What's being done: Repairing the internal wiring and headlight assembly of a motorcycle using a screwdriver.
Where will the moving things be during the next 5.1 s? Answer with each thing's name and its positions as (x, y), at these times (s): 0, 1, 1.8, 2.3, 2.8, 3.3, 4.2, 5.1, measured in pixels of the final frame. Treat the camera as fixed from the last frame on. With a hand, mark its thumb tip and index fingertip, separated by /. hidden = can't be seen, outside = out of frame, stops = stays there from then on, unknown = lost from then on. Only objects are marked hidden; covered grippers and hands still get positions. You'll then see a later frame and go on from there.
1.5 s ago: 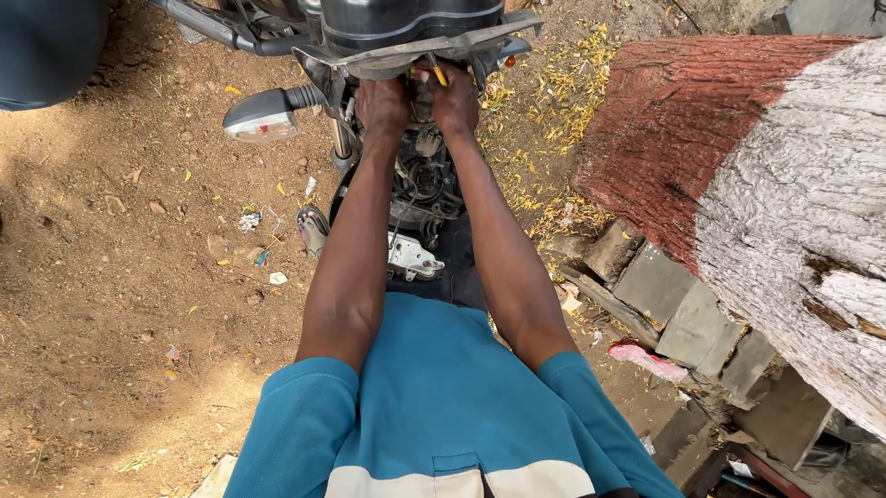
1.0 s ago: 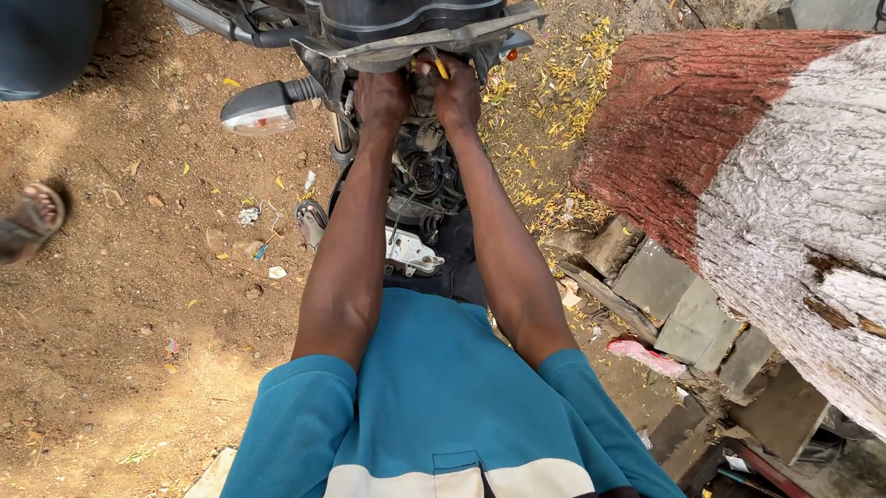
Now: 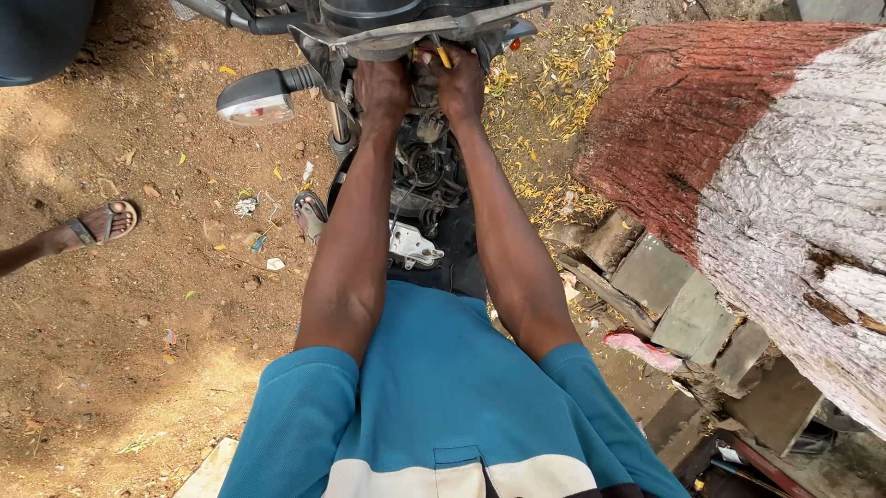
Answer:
long yellow screwdriver with green handle: (446, 61) (441, 64) (443, 63) (443, 83) (476, 129) (451, 132) (419, 94) (416, 93)
white wire connector: hidden hidden hidden (350, 105) (355, 98) (360, 92) (379, 102) (374, 103)
left hand: (397, 68)/(382, 47) (400, 70)/(397, 65) (404, 63)/(391, 55) (403, 95)/(401, 92) (363, 117)/(352, 76) (350, 111)/(350, 100) (366, 120)/(367, 108) (370, 114)/(362, 106)
right hand: (421, 55)/(424, 47) (422, 55)/(440, 42) (424, 58)/(429, 53) (447, 99)/(455, 66) (464, 122)/(462, 113) (431, 124)/(427, 119) (397, 98)/(387, 91) (386, 106)/(385, 105)

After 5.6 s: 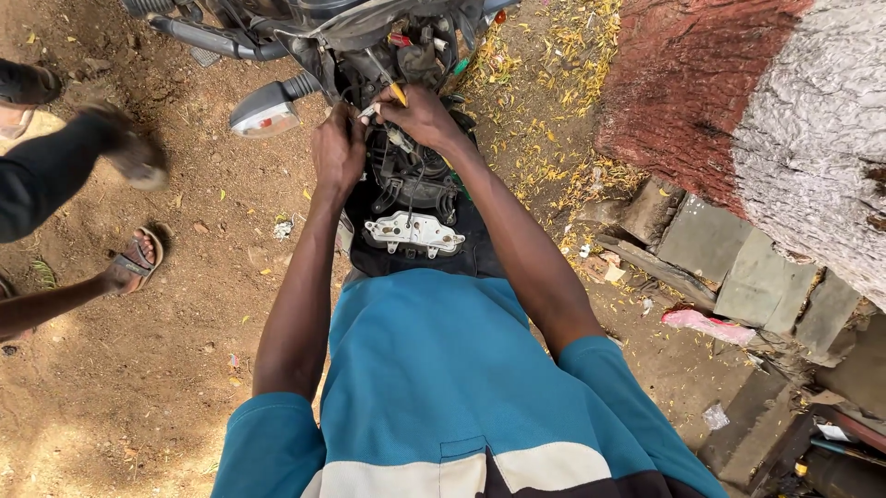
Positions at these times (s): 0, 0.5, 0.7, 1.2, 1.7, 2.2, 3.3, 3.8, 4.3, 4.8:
long yellow screwdriver with green handle: (401, 97) (406, 94) (406, 94) (392, 101) (384, 103) (379, 103) (399, 97) stops
right hand: (378, 109)/(376, 105) (376, 105)/(376, 106) (372, 108)/(375, 107) (374, 104)/(365, 96) (378, 108)/(381, 94) (379, 108)/(382, 85) (378, 103)/(373, 97) stops

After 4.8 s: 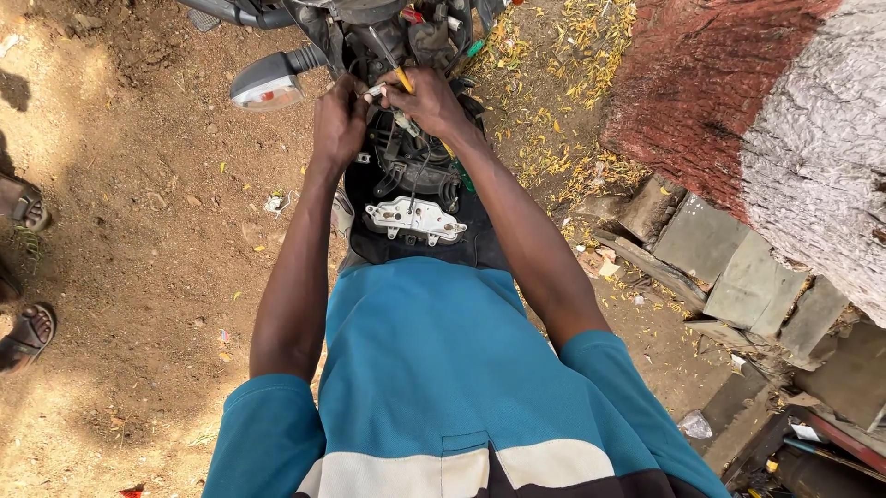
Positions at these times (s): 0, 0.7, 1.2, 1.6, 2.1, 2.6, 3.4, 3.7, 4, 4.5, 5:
long yellow screwdriver with green handle: (407, 83) (412, 85) (434, 97) (432, 95) (423, 95) (433, 93) (415, 82) (413, 81) (414, 81) (416, 84) (414, 91)
white wire connector: (375, 91) (381, 94) (392, 81) (390, 77) (378, 75) (374, 75) (375, 80) (376, 82) (377, 84) stops
left hand: (366, 98)/(365, 99) (369, 100)/(367, 97) (387, 94)/(377, 82) (372, 84)/(373, 78) (366, 78)/(363, 75) (361, 75)/(359, 79) (355, 87)/(361, 81) (359, 89)/(362, 82) (364, 95)/(344, 85) (368, 96)/(365, 97) (366, 93)/(363, 97)
right hand: (383, 91)/(377, 85) (389, 87)/(382, 87) (403, 76)/(397, 81) (397, 73)/(392, 77) (387, 73)/(374, 69) (405, 68)/(391, 58) (389, 84)/(381, 67) (383, 84)/(378, 75) (387, 83)/(379, 76) (386, 91)/(379, 78) (388, 94)/(379, 83)

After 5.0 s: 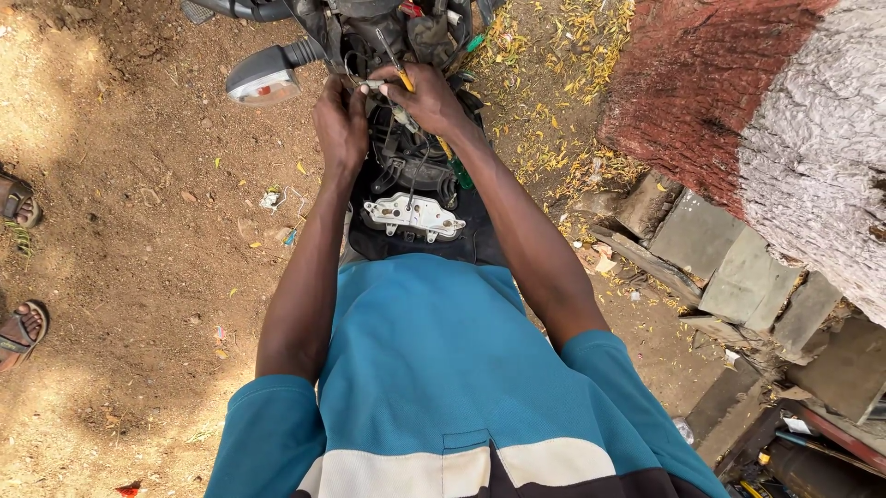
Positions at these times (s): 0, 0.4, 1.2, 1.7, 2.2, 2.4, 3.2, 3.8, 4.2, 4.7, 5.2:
long yellow screwdriver with green handle: (410, 86) (411, 87) (408, 88) (408, 88) (408, 86) (419, 83) (455, 143) (453, 174) (461, 163) (624, 96) (514, 89)
white wire connector: (374, 86) (374, 86) (372, 86) (372, 89) (374, 90) (384, 81) (372, 63) stops
left hand: (361, 88)/(358, 92) (361, 88)/(362, 93) (359, 89)/(360, 90) (359, 90)/(359, 92) (362, 92)/(361, 98) (370, 90)/(368, 101) (327, 111)/(390, 106) (378, 134)/(418, 134) (411, 139)/(420, 156) (520, 161)/(495, 148) (408, 12)/outside
right hand: (383, 88)/(374, 78) (381, 89)/(373, 77) (380, 90)/(373, 80) (379, 91)/(374, 83) (384, 86)/(376, 83) (395, 78)/(383, 69) (447, 133)/(434, 116) (410, 174)/(407, 154) (453, 153)/(446, 142) (622, 92)/(585, 82) (512, 127)/(500, 136)

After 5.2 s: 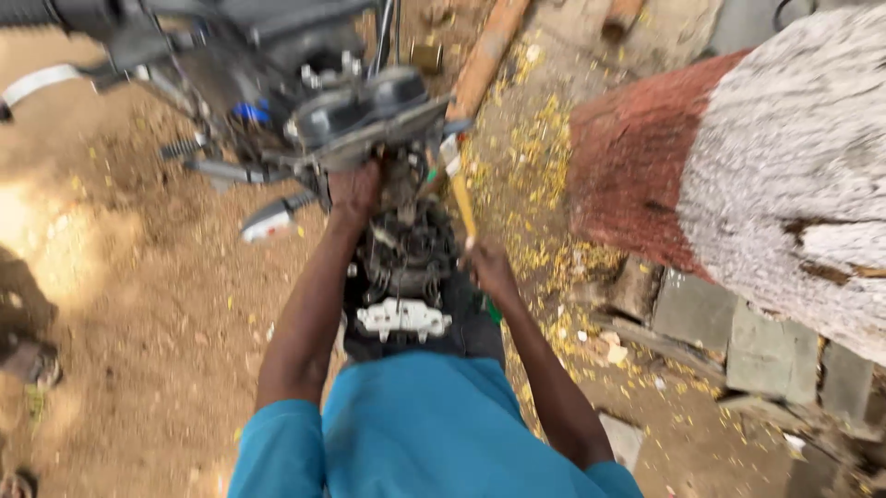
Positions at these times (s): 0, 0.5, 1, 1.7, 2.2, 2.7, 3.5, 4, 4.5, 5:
long yellow screwdriver with green handle: (467, 214) (445, 236) (449, 230) (463, 248) (480, 258) (467, 256) (477, 269) (446, 233) (437, 208) (436, 206)
left hand: (376, 173)/(371, 166) (384, 181)/(380, 182) (400, 205)/(384, 156) (359, 196)/(357, 193) (371, 180)/(381, 171) (353, 204)/(368, 199) (400, 214)/(393, 210) (390, 220)/(396, 224) (395, 223)/(401, 220) (399, 215)/(402, 215)
right hand: (471, 244)/(463, 252) (459, 264)/(456, 264) (441, 234)/(448, 233) (458, 250)/(463, 241) (471, 256)/(473, 256) (455, 251)/(458, 246) (468, 266)/(471, 258) (436, 237)/(437, 218) (414, 228)/(415, 216) (421, 220)/(416, 224)

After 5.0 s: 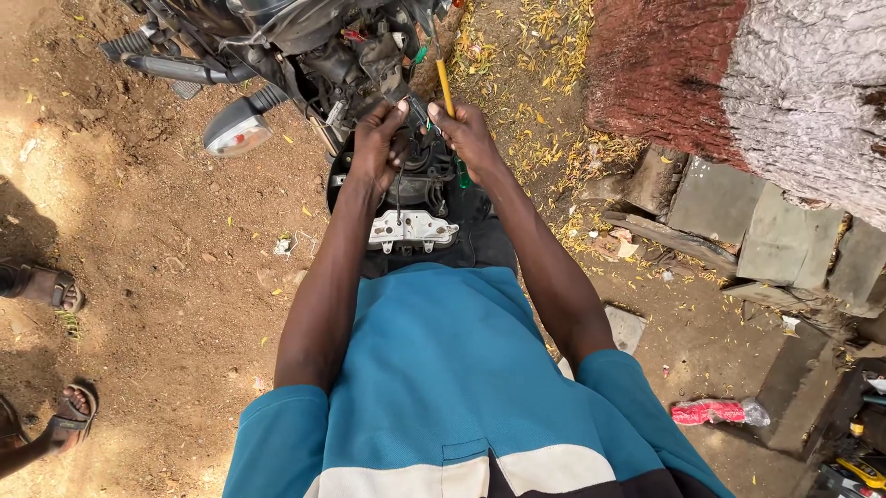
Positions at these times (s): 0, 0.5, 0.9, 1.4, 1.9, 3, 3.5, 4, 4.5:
long yellow screwdriver with green handle: (446, 91) (456, 92) (445, 108) (441, 122) (436, 120) (418, 119) (414, 113) (416, 121) (430, 112)
black wire connector: (418, 111) (422, 107) (420, 116) (422, 128) (415, 124) (417, 130) (415, 126) (419, 133) (421, 121)
left hand: (403, 105)/(406, 105) (411, 97)/(418, 92) (406, 107)/(413, 105) (408, 122)/(411, 113) (403, 120)/(407, 114) (403, 119)/(387, 113) (398, 114)/(380, 112) (400, 123)/(404, 119) (405, 123)/(404, 120)
right hand: (429, 110)/(424, 116) (428, 115)/(429, 115) (421, 128)/(430, 108) (421, 137)/(431, 122) (419, 133)/(429, 113) (413, 135)/(419, 114) (409, 131)/(419, 115) (412, 137)/(420, 118) (419, 131)/(429, 108)

